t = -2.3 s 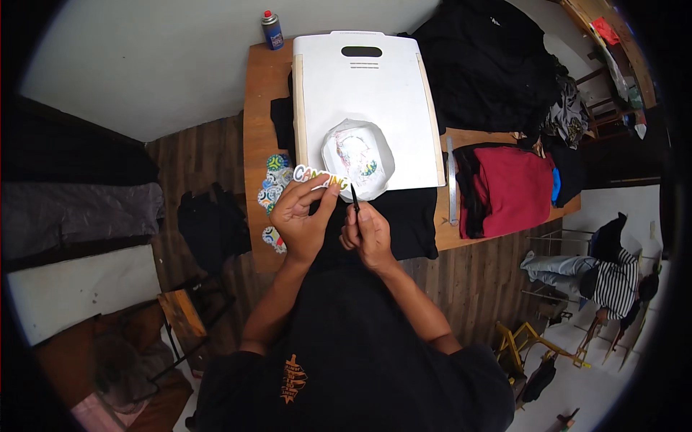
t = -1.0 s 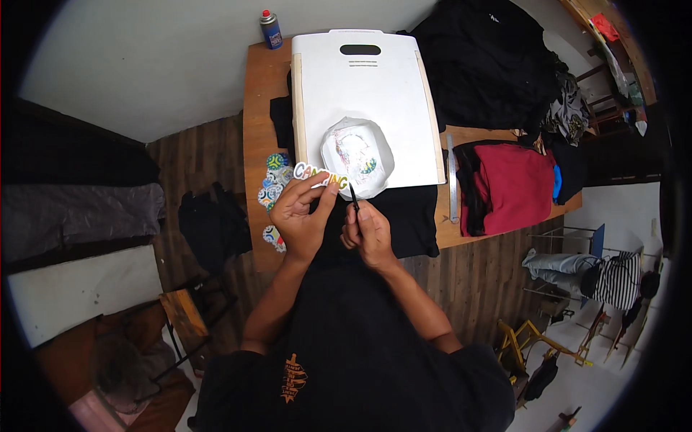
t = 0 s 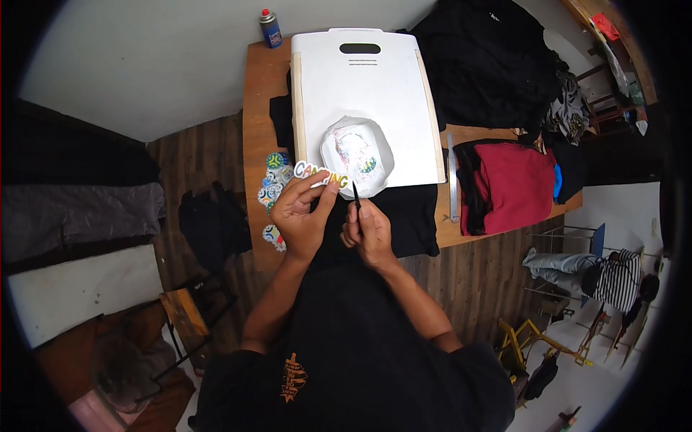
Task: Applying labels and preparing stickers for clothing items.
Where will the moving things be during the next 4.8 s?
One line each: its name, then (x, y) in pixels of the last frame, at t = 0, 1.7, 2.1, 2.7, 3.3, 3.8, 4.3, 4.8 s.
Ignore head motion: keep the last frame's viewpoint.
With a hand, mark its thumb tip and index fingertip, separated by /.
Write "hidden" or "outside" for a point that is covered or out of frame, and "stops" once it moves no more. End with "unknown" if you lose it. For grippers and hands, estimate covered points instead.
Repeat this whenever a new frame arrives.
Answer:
colorful CAMPING sticker: (321, 175) (333, 172) (333, 172) (338, 173) (337, 175) (341, 179) stops
small black thread snips: (356, 197) hidden (354, 208) (353, 210) (353, 213) stops
left hand: (330, 182)/(321, 167) (333, 186)/(331, 161) (333, 185)/(331, 160) (331, 184)/(334, 162) (329, 185)/(333, 163) (333, 191)/(341, 169) stops

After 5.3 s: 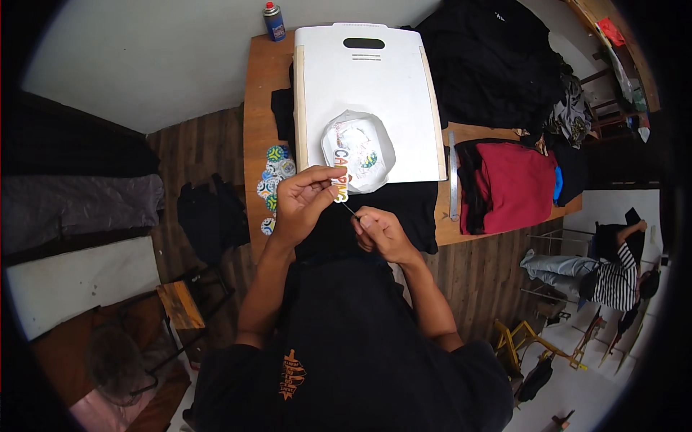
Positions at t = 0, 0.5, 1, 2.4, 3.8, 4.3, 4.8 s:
small black thread snips: (352, 212) (351, 211) hidden (357, 195) hidden hidden (358, 195)

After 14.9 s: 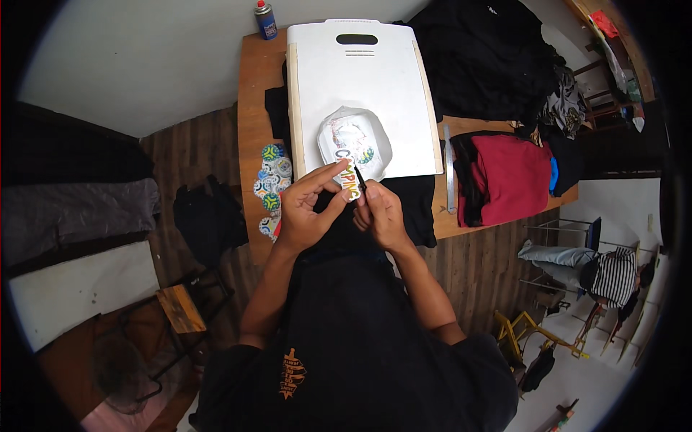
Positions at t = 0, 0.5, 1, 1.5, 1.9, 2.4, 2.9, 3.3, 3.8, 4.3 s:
small black thread snips: (360, 180) (359, 179) (366, 173) (368, 172) (374, 169) (362, 172) (358, 175) stops
left hand: (343, 190)/(340, 155) (344, 190)/(340, 154) (342, 189)/(338, 153) (341, 183)/(325, 146) (342, 188)/(336, 153) (341, 194)/(336, 156) (340, 193)/(333, 155) (341, 195)/(334, 157) (341, 192)/(339, 158) (333, 180)/(332, 161)
right hand: (369, 182)/(356, 201) (368, 182)/(355, 201) (373, 181)/(355, 196) (363, 183)/(351, 184) (384, 175)/(357, 180) (371, 178)/(349, 189) (365, 180)/(348, 195) stops

